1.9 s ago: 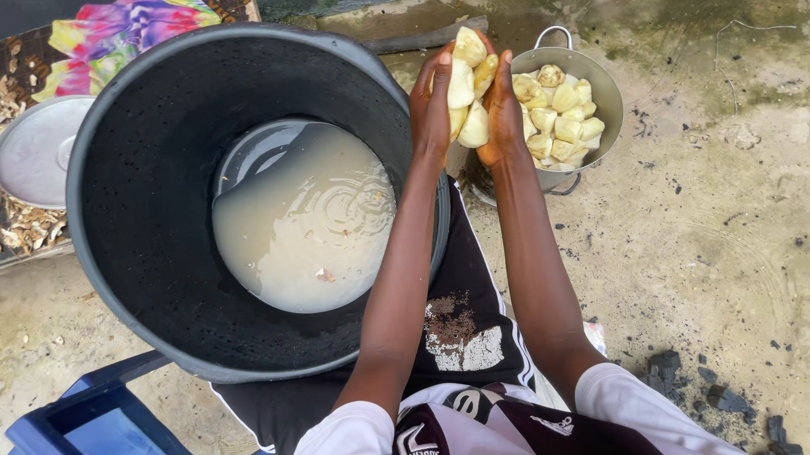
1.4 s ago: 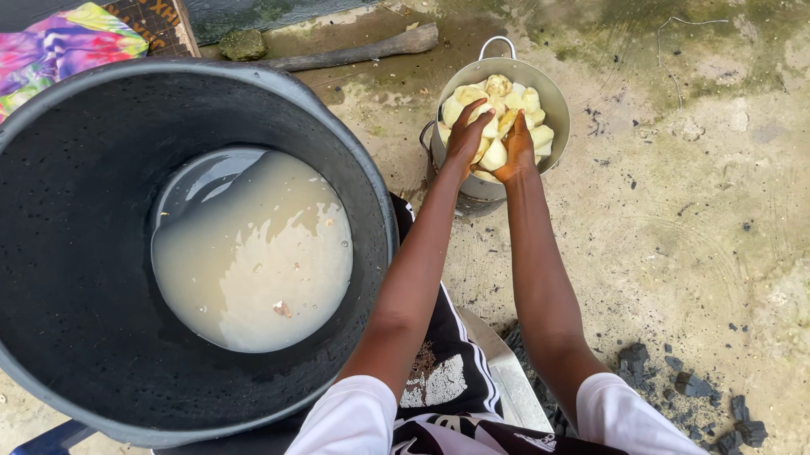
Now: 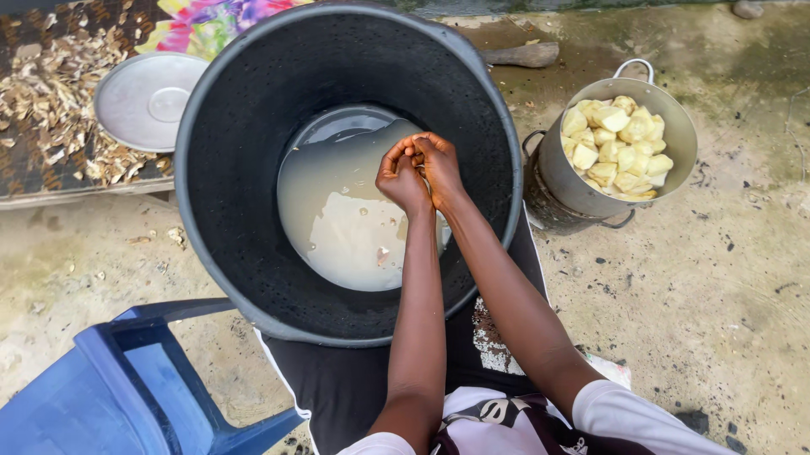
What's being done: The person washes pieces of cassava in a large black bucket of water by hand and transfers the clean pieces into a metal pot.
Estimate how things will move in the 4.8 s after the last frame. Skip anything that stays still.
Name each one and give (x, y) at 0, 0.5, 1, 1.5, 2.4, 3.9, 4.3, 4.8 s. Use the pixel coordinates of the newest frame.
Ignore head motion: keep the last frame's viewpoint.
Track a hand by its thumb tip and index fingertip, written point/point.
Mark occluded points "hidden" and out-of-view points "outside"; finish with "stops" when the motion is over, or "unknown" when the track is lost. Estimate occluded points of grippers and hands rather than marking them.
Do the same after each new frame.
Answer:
handful of peeled cassava pieces: hidden hidden hidden hidden (418, 252) (396, 263) (397, 261) (386, 251)
knife with wooden handle: hidden hidden hidden hidden hidden (400, 199) (394, 216) (367, 192)
left hand: (407, 154)/(408, 141) (369, 222)/(352, 214) (364, 231)/(352, 228) (395, 231)/(389, 236) (372, 232)/(358, 234) (381, 239)/(382, 243) (395, 237)/(381, 232) (377, 237)/(366, 229)
right hand: (417, 138)/(408, 145) (385, 215)/(389, 195) (417, 220)/(423, 212) (406, 231)/(409, 221) (423, 203)/(440, 193) (386, 245)/(389, 248) (392, 241)/(395, 246) (390, 245)/(382, 219)

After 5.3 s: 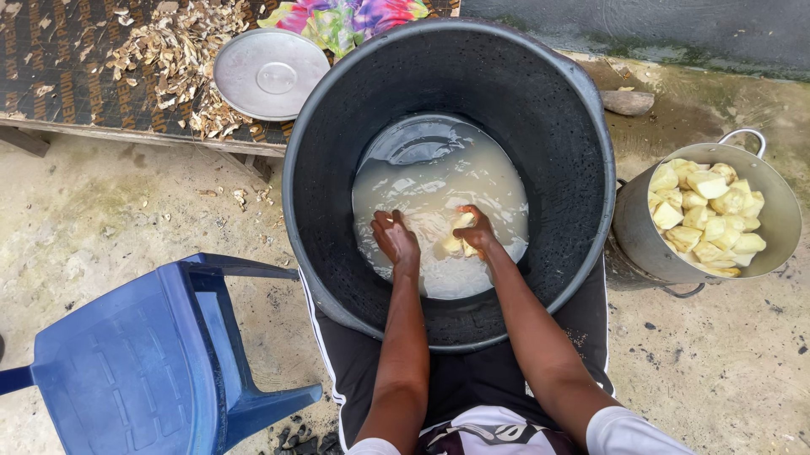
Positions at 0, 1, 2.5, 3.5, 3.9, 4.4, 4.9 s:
handful of peeled cassava pieces: (462, 235) (436, 261) (436, 263) (459, 199) (470, 190) (488, 179) (532, 145)
left hand: (401, 225)/(400, 216) (430, 224)/(430, 227) (423, 228)/(430, 236) (448, 160)/(456, 169) (459, 148)/(468, 158) (489, 138)/(491, 147) (545, 100)/(525, 106)
right hand: (448, 233)/(448, 209) (437, 246)/(435, 243) (431, 235)/(424, 249) (466, 166)/(455, 166) (479, 157)/(468, 154) (517, 149)/(490, 154) (566, 113)/(536, 116)

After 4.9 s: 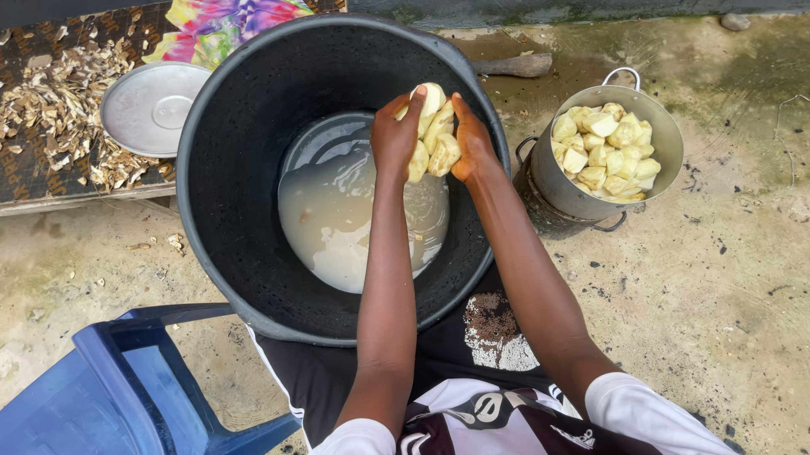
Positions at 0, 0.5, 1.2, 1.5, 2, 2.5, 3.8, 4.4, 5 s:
handful of peeled cassava pieces: (432, 133) (562, 120) (600, 159) (598, 171) hidden hidden hidden hidden hidden
left hand: (424, 89)/(413, 98) (585, 76)/(570, 76) (584, 124)/(591, 136) (585, 136)/(578, 144) (542, 114)/(550, 111) (395, 233)/(381, 222) (385, 248)/(372, 231) (385, 253)/(377, 256) (381, 241)/(371, 249)
right hand: (456, 95)/(431, 103) (601, 90)/(578, 86) (625, 142)/(605, 143) (646, 139)/(635, 149) (574, 107)/(568, 105) (410, 216)/(417, 201) (418, 235)/(417, 235) (391, 243)/(402, 237) (371, 237)/(385, 245)

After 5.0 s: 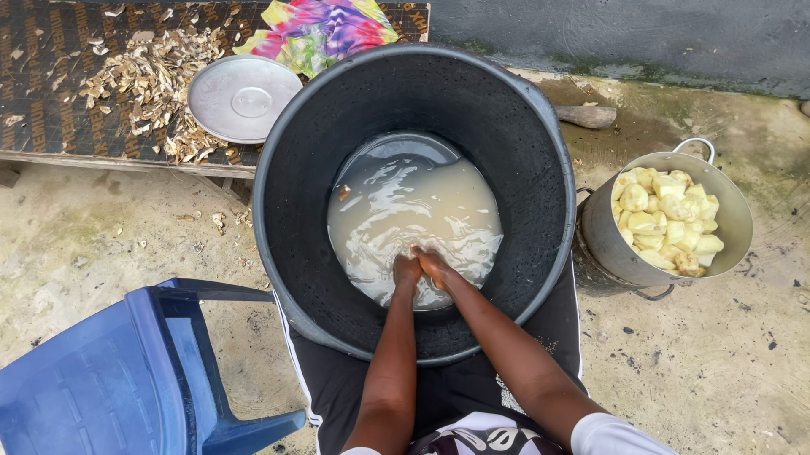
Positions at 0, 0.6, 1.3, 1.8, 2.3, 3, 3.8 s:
peeled cassava chunk: hidden (436, 241) (473, 238) (461, 243) (445, 237) (503, 181) (620, 185)
left hand: (419, 253)/(407, 259) (426, 244)/(426, 233) (456, 254)/(456, 237) (433, 265)/(432, 259) (434, 249)/(435, 247) (450, 216)/(452, 209) (605, 174)/(615, 171)
right hand: (411, 247)/(420, 258) (434, 218)/(430, 227) (460, 242)/(471, 235) (455, 249)/(462, 238) (443, 250)/(446, 227) (492, 175)/(495, 160) (634, 177)/(635, 172)

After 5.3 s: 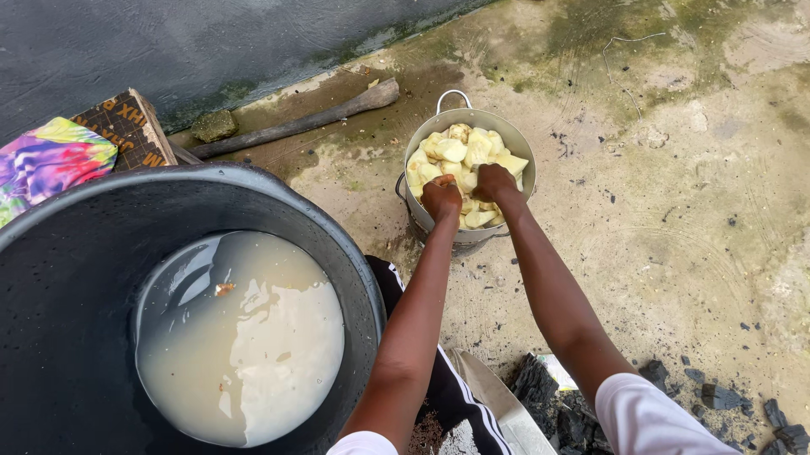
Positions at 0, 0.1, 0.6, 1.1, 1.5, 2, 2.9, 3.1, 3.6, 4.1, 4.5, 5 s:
left hand: (452, 186)/(452, 180) (451, 185)/(451, 179) (443, 190)/(443, 186) (445, 197)/(448, 189) (441, 194)/(444, 191) (434, 197)/(435, 200) (431, 205)/(435, 203) (438, 203)/(441, 201) (438, 211)/(442, 209) (436, 217)/(440, 213) (436, 213)/(440, 209) (388, 220)/(389, 215)
right hand: (474, 196)/(483, 180) (483, 188)/(493, 174) (437, 165)/(444, 147) (462, 184)/(478, 173) (449, 177)/(438, 155) (441, 176)/(444, 148) (466, 164)/(469, 166) (461, 182)/(467, 175) (465, 200)/(467, 189) (475, 196)/(480, 188) (474, 185)/(467, 179) (416, 199)/(406, 194)

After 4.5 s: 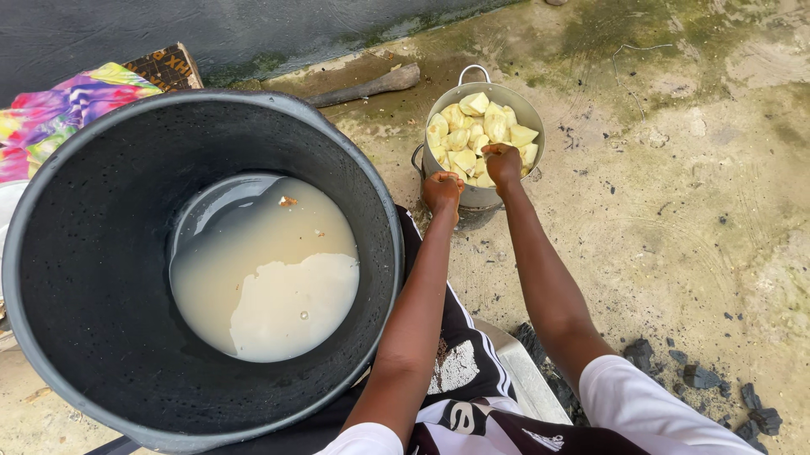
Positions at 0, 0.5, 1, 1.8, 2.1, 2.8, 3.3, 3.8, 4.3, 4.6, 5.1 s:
knife with wooden handle: hidden hidden hidden hidden hidden hidden hidden (237, 281) (229, 269) (256, 274) (253, 276)
left hand: (453, 179)/(457, 175) (412, 167)/(413, 161) (295, 247)/(301, 240) (293, 291)/(287, 288) (310, 286)/(300, 290) (307, 313)/(292, 308) (288, 304)/(283, 304) (253, 278)/(253, 284) (242, 277)/(242, 270) (268, 269)/(276, 259) (276, 264)/(289, 251)
right hand: (490, 158)/(484, 152) (440, 147)/(431, 143) (321, 222)/(312, 222) (315, 275)/(316, 257) (322, 285)/(332, 262) (334, 303)/(335, 295) (300, 267)/(303, 277) (297, 313)/(293, 301) (289, 282)/(287, 266) (284, 257)/(285, 240) (260, 268)/(263, 249)

